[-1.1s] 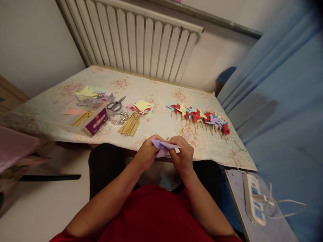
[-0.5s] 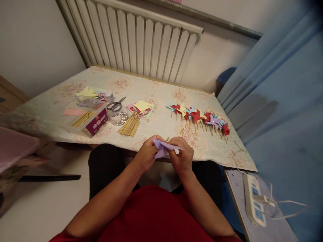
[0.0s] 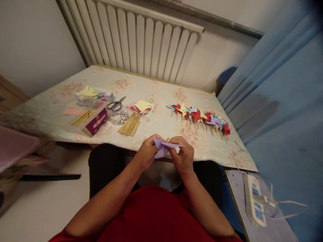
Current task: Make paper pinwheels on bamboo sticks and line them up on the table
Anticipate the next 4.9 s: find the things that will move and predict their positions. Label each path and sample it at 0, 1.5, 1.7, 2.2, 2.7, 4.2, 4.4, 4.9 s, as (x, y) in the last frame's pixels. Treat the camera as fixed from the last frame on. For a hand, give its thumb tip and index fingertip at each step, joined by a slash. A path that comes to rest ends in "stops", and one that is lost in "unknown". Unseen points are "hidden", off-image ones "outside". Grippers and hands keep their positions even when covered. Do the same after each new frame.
purple paper pinwheel on a bamboo stick: (165, 147) (171, 142) (170, 142) (160, 134) (161, 134) (164, 135) stops
left hand: (166, 144)/(163, 145) (164, 153)/(163, 153) (166, 155)/(161, 156) (161, 148)/(157, 150) (162, 149)/(159, 151) (163, 155)/(161, 152) stops
right hand: (169, 144)/(167, 146) (173, 142)/(172, 139) (172, 142)/(172, 140) (174, 142)/(174, 144) (165, 148)/(160, 142) stops

